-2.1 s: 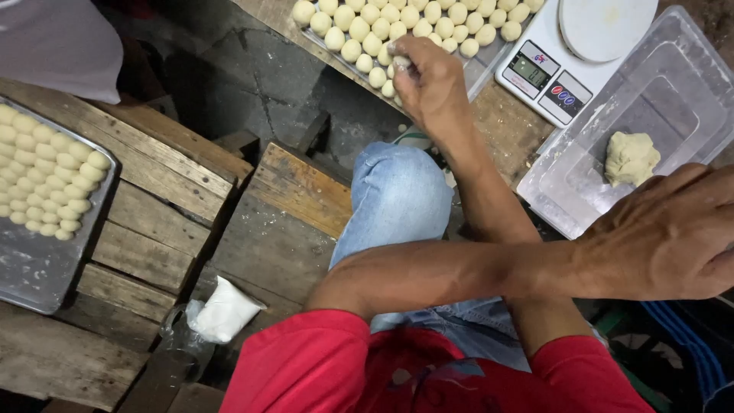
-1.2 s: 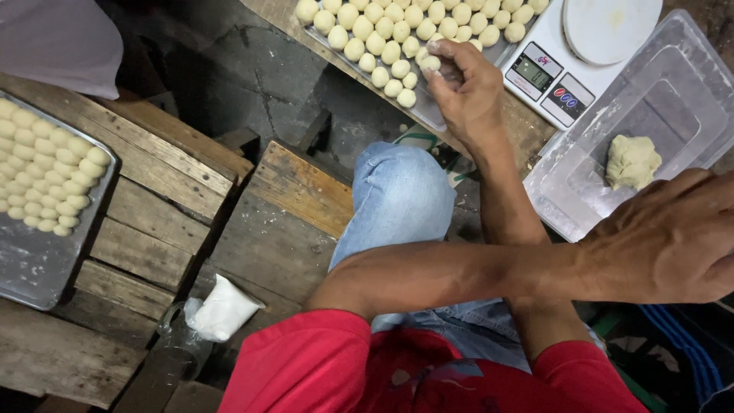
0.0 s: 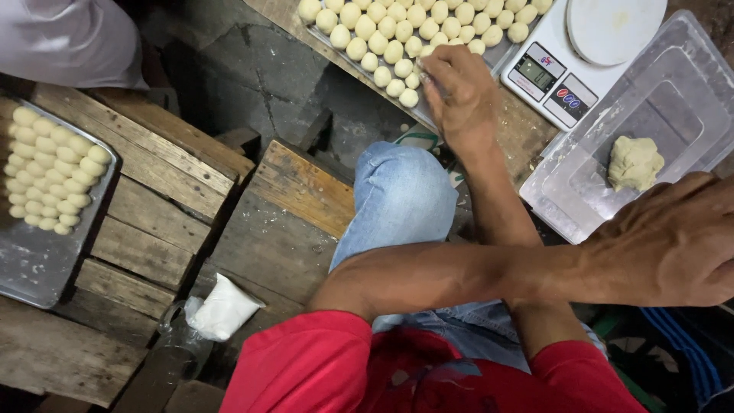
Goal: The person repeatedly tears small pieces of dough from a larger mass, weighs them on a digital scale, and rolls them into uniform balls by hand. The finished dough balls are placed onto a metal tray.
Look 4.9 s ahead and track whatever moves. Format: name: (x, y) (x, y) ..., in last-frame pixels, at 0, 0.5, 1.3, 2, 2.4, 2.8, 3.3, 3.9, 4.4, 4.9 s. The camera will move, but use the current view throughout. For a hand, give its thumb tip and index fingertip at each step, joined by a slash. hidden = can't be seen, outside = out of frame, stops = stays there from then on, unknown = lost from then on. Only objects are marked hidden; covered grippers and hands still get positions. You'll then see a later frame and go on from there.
large lump of dough: (634, 163) (634, 163) (634, 163) (634, 163) (634, 163) (658, 173) (640, 160) (668, 181) (659, 165) (659, 165)
small piece of dough: hidden hidden hidden hidden hidden hidden (674, 196) (731, 248) outside outside
left hand: outside outside outside outside (619, 169)/(649, 153) (650, 201)/(684, 171) (637, 188)/(678, 172) (654, 221)/(720, 198) outside outside
right hand: (423, 65)/(426, 61) (425, 83)/(429, 58) (429, 63)/(428, 60) (463, 137)/(477, 117) (604, 212)/(626, 208) (660, 203)/(684, 189) (668, 197)/(680, 187) (731, 250)/outside outside outside

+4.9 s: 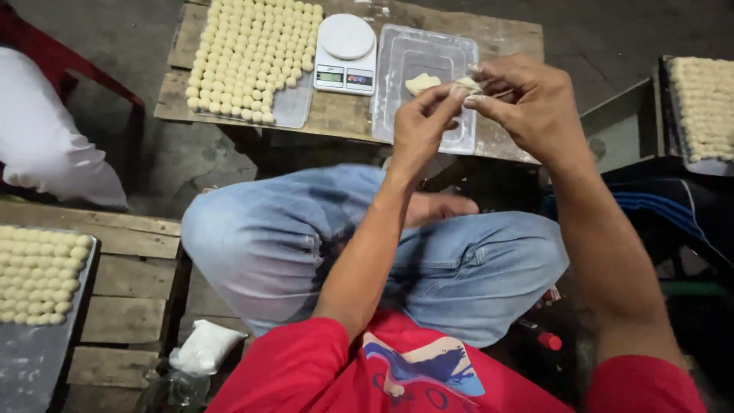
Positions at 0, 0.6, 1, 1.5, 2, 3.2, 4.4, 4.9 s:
small piece of dough: (466, 86) (385, 61) (353, 29) (352, 29) (352, 29) (350, 31) hidden hidden
left hand: (464, 93)/(461, 88) (385, 68)/(382, 61) (352, 31)/(350, 27) (350, 31)/(338, 17) (404, 117)/(399, 116) (370, 134)/(375, 133) (343, 136)/(351, 86) (375, 146)/(389, 137)
right hand: (469, 99)/(478, 67) (405, 67)/(403, 58) (428, 84)/(429, 88) (434, 71)/(434, 72) (428, 88)/(429, 85) (351, 34)/(354, 31) (348, 95)/(346, 49) (351, 121)/(350, 74)

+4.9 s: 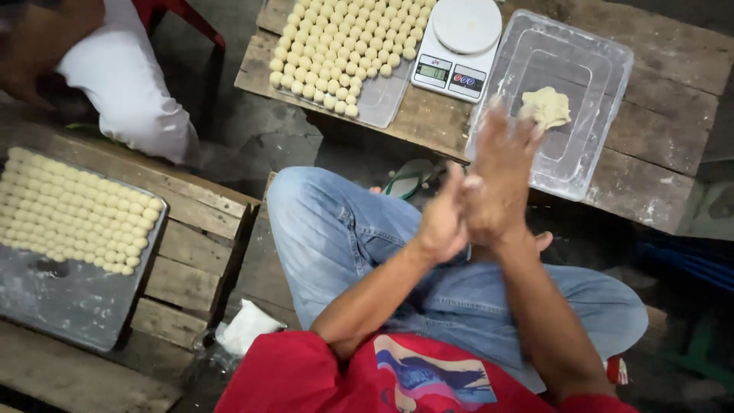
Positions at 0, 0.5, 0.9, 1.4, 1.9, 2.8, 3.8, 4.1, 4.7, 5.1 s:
small piece of dough: hidden hidden hidden hidden (497, 153) hidden (378, 89) (366, 109) (364, 114) (364, 116)
left hand: (470, 189)/(489, 179) (513, 198)/(502, 174) (489, 188)/(503, 185) (496, 172)/(509, 168) (497, 152)/(503, 124) (492, 161)/(494, 125) (379, 101)/(384, 89) (360, 109)/(372, 108) (365, 117)/(371, 111) (364, 118)/(369, 108)
right hand: (459, 183)/(474, 122) (457, 222)/(473, 158) (491, 181)/(514, 132) (496, 183)/(509, 132) (500, 177)/(524, 148) (488, 174)/(483, 125) (534, 139)/(539, 124) (528, 139)/(533, 127) stops

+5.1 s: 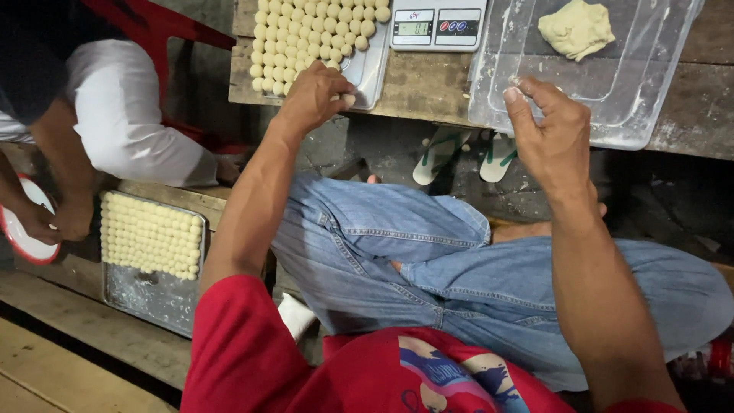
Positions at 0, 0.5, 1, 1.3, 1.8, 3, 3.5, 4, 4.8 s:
large lump of dough: (576, 29) (576, 29) (576, 29) (576, 29) (576, 29) (595, 34) (589, 30) (586, 34) (583, 24)
small piece of dough: hidden hidden hidden hidden hidden hidden (625, 45) (600, 52) (621, 54)
left hand: (347, 103)/(351, 90) (345, 102)/(354, 92) (353, 98)/(352, 90) (347, 95)/(335, 96) (534, 96)/(539, 52) (583, 62)/(610, 18) (593, 60)/(598, 17) (583, 61)/(600, 16) (584, 56)/(603, 11)
right hand: (509, 95)/(518, 78) (504, 98)/(517, 81) (526, 90)/(538, 76) (594, 69)/(594, 65) (568, 56)/(608, 15) (623, 51)/(634, 45) (615, 51)/(634, 39) (593, 48)/(610, 40) (620, 48)/(634, 42)

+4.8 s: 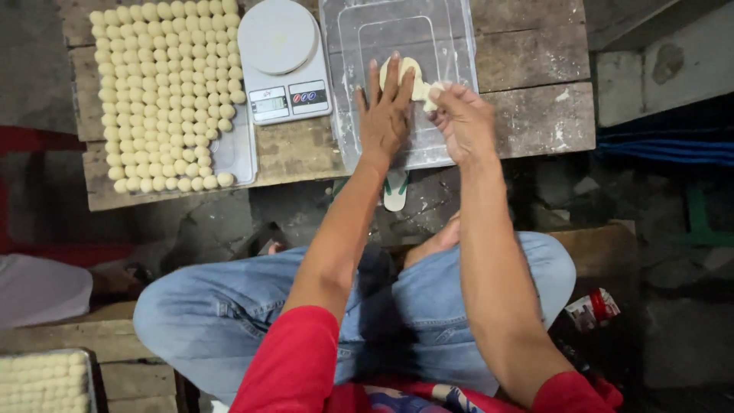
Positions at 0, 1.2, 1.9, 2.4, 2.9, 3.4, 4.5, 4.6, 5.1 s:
small piece of dough: (434, 96) (368, 179) (363, 175) (370, 156) (377, 135) (385, 112) (356, 129) (321, 103) (279, 28)
left hand: (411, 102)/(411, 67) (355, 166)/(380, 158) (357, 151)/(365, 156) (409, 107)/(404, 81) (409, 98)/(411, 80) (384, 107)/(386, 90) (346, 121)/(347, 118) (321, 98)/(319, 95) (265, 16)/(268, 25)
right hand: (430, 93)/(439, 86) (408, 181)/(414, 153) (450, 86)/(458, 70) (419, 87)/(422, 79) (434, 76)/(441, 71) (403, 146)/(415, 86) (375, 138)/(379, 114) (385, 125)/(389, 101) (411, 97)/(414, 84)

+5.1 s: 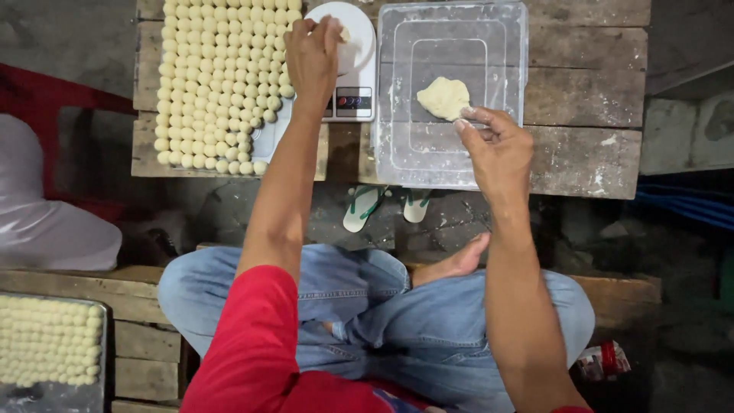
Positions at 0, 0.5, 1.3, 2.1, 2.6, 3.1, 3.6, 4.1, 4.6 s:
small piece of dough: (343, 36) (342, 37) (342, 37) (405, 153) (347, 185) hidden hidden hidden hidden
left hand: (331, 22)/(331, 29) (356, 41)/(338, 23) (327, 20)/(310, 14) (404, 159)/(395, 144) (346, 168)/(366, 163) (313, 210)/(371, 183) (280, 233)/(324, 195) (299, 241)/(362, 213) (313, 217)/(360, 195)
right hand: (460, 122)/(465, 110) (473, 114)/(478, 106) (478, 109)/(483, 99) (415, 146)/(417, 133) (344, 213)/(350, 179) (320, 279)/(310, 194) (306, 317)/(296, 253) (317, 308)/(311, 235) (321, 291)/(316, 228)

